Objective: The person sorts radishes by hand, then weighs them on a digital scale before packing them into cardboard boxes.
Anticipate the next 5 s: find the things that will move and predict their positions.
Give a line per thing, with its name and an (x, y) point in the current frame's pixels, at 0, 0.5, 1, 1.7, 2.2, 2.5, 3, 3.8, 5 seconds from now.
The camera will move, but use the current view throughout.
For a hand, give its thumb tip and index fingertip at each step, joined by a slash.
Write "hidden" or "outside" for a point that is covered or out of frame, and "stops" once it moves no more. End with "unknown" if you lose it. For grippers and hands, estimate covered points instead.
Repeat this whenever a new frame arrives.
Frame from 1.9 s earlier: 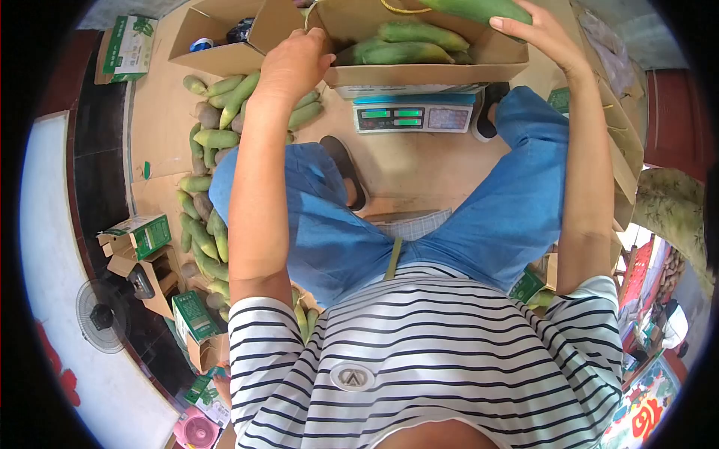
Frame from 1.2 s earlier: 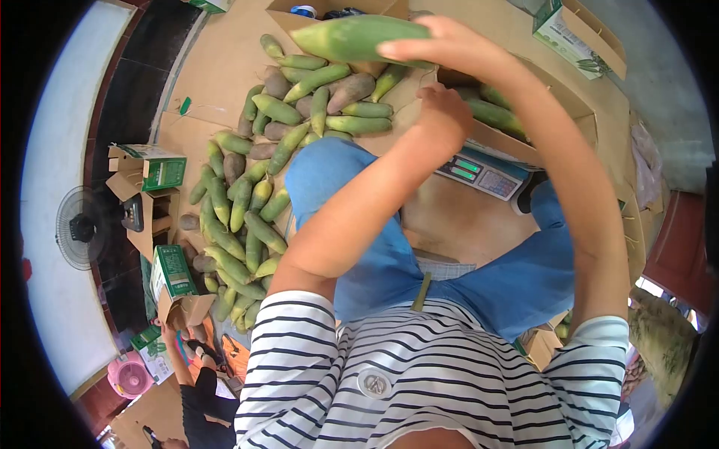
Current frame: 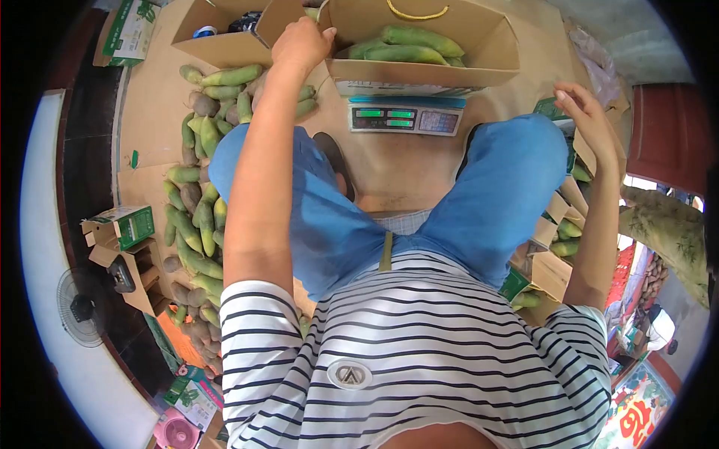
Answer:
green and white carton with yellow handle: (418, 47) (405, 52) (400, 53) (478, 29) (526, 70) (534, 69) (548, 78) (552, 76) (561, 74)
left hand: (332, 31)/(308, 29) (332, 33)/(315, 45) (334, 27)/(324, 37) outside/(446, 1) (533, 69)/(522, 75) (497, 85)/(484, 81) (443, 96)/(436, 87) (300, 1)/outside (273, 16)/(264, 15)
right hand: (561, 95)/(555, 88) (519, 57)/(527, 70) (513, 54)/(517, 63) (586, 39)/(587, 46) (580, 50)/(581, 56) (525, 75)/(532, 75) (561, 104)/(562, 99) (536, 38)/(536, 35) outside

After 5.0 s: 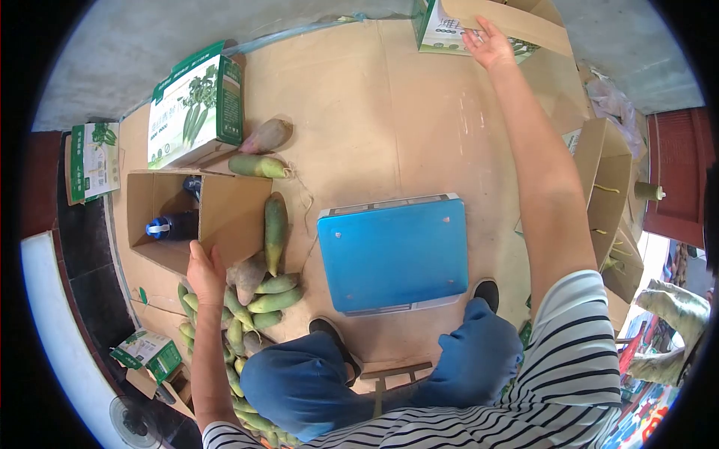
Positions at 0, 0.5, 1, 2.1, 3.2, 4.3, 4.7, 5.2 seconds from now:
green and white carton with yellow handle: (485, 27) (477, 82) (421, 251) (392, 351) (372, 349) (391, 340) (393, 334) (359, 344)
green radish: hidden hidden hidden hidden (292, 403) (248, 384) (396, 340) hidden
left hand: (213, 246)/(202, 249) (214, 247)/(202, 248) (217, 263)/(200, 254) (364, 394)/(365, 378) (321, 408)/(313, 406) (277, 422)/(267, 407) (348, 402)/(345, 395) (267, 391)/(254, 386)
right hand: (480, 17)/(479, 17) (530, 92)/(517, 86) (603, 290)/(579, 263) (459, 387)/(457, 380) (405, 390)/(397, 372) (407, 378)/(406, 365) (412, 371)/(410, 361) (399, 387)/(395, 378)

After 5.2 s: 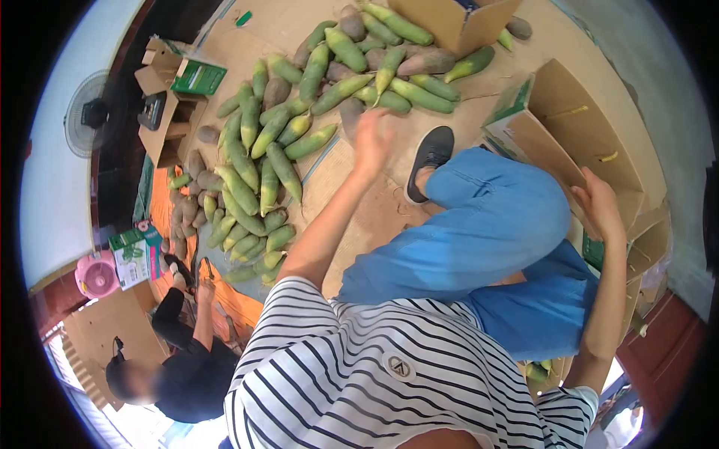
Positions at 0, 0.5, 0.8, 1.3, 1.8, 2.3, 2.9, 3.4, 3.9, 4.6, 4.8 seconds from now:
green and white carton with yellow handle: (567, 140) (558, 141) (555, 144) (571, 141) (560, 147) (559, 153) (558, 145) (585, 147) (588, 156) (567, 135) (567, 132)
green radish: (284, 171) (282, 164) (287, 166) (478, 86) hidden hidden hidden hidden hidden hidden hidden
green radish: (268, 185) (268, 185) (268, 185) (268, 185) (268, 185) (281, 179) (364, 172) (383, 168) (619, 136) (559, 140) (559, 140)
left hand: (389, 127)/(385, 110) (301, 183)/(284, 187) (313, 164)/(308, 170) (461, 141)/(450, 102) (424, 122)/(417, 108) (302, 199)/(305, 200) (377, 196)/(369, 204) (394, 172)/(387, 175) (596, 147)/(604, 110) (360, 123)/(352, 132) (364, 121)/(348, 129)

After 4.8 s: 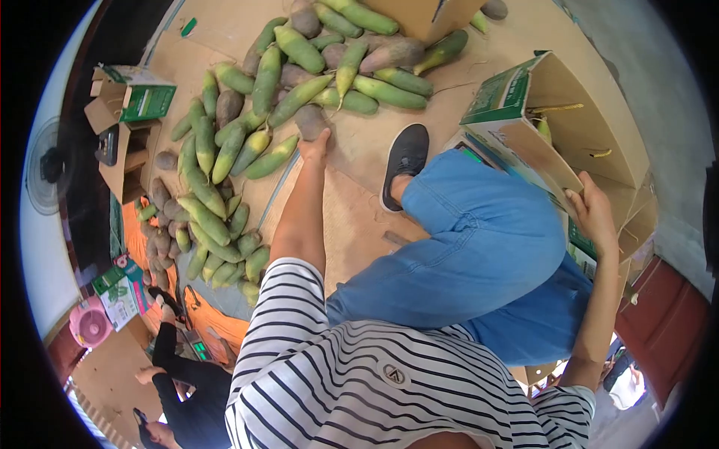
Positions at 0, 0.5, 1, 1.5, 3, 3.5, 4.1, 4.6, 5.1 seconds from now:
green and white carton with yellow handle: (562, 137) (582, 154) (581, 148) (547, 138) (585, 158) (575, 150) (557, 131) (560, 132) (581, 149)
purple-brown radish: (311, 121) (373, 150) (551, 128) stops
green radish: (266, 79) (266, 79) (266, 79) (266, 79) (483, 106) (565, 142) hidden hidden hidden
green radish: (300, 98) (300, 98) (300, 98) (300, 98) (300, 98) (300, 98) (300, 98) (314, 126) (368, 148)
green radish: (349, 67) (349, 67) (349, 67) (349, 67) (349, 67) (349, 67) (349, 67) (353, 74) (377, 117)
left hand: (328, 127)/(311, 137) (376, 167)/(372, 161) (532, 128)/(539, 95) (295, 179)/(283, 168) (461, 197)/(457, 146) (371, 164)/(359, 144) (342, 118)/(344, 107) (354, 126)/(355, 115) (374, 141)/(365, 126)

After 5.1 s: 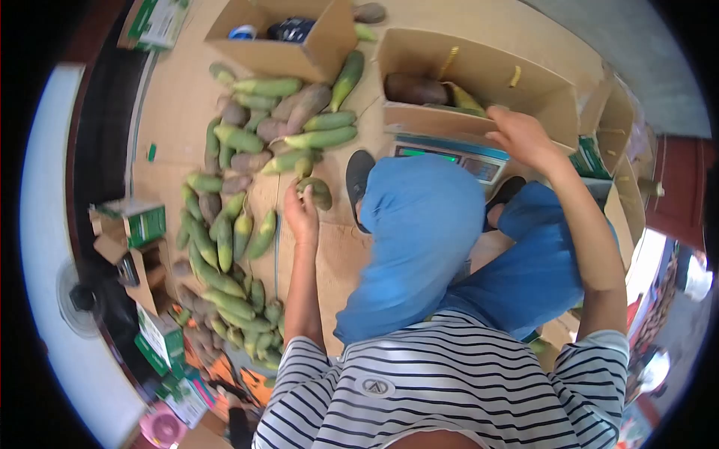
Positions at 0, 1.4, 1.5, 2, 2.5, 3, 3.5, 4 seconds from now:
green and white carton with yellow handle: (474, 88) (458, 101) (450, 100) (443, 105) (439, 104) (446, 104) stops
green radish: (262, 235) (262, 235) (262, 235) (255, 237) (257, 240) (216, 261) stops
green radish: hidden (228, 303) (228, 303) (228, 303) (228, 303) (223, 300) (236, 296) (302, 246)
left hand: (308, 187)/(298, 179) (325, 237)/(316, 230) (309, 245)/(299, 238) (265, 241)/(256, 231) (295, 230)/(277, 224) (239, 302)/(225, 316) (257, 298)/(240, 310) (311, 264)/(299, 264)

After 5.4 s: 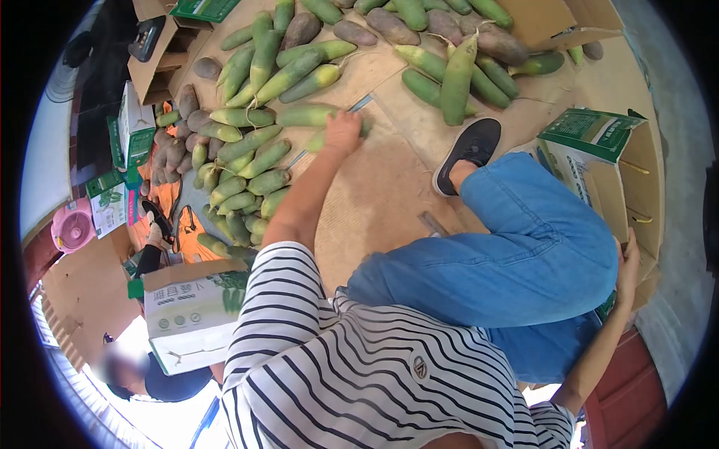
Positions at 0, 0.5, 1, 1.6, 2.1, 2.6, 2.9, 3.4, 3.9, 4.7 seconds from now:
green and white carton with yellow handle: (607, 185) (621, 193) (635, 207) (631, 224) (634, 251) (634, 260) (635, 256) (633, 262) (631, 240) (635, 249)
green radish: (335, 135) (439, 96) (516, 64) (596, 166) stops
left hand: (360, 139)/(356, 118) (458, 114)/(448, 82) (618, 149)/(603, 76) unknown
right hand: (617, 236)/(621, 230) (615, 241)/(621, 234) (616, 242)/(624, 236) (611, 247)/(620, 244) (629, 264)/(637, 260) (639, 263)/(645, 259) (629, 259)/(636, 254) (635, 253)/(636, 241) (633, 199)/(635, 192) (627, 224)/(630, 212)

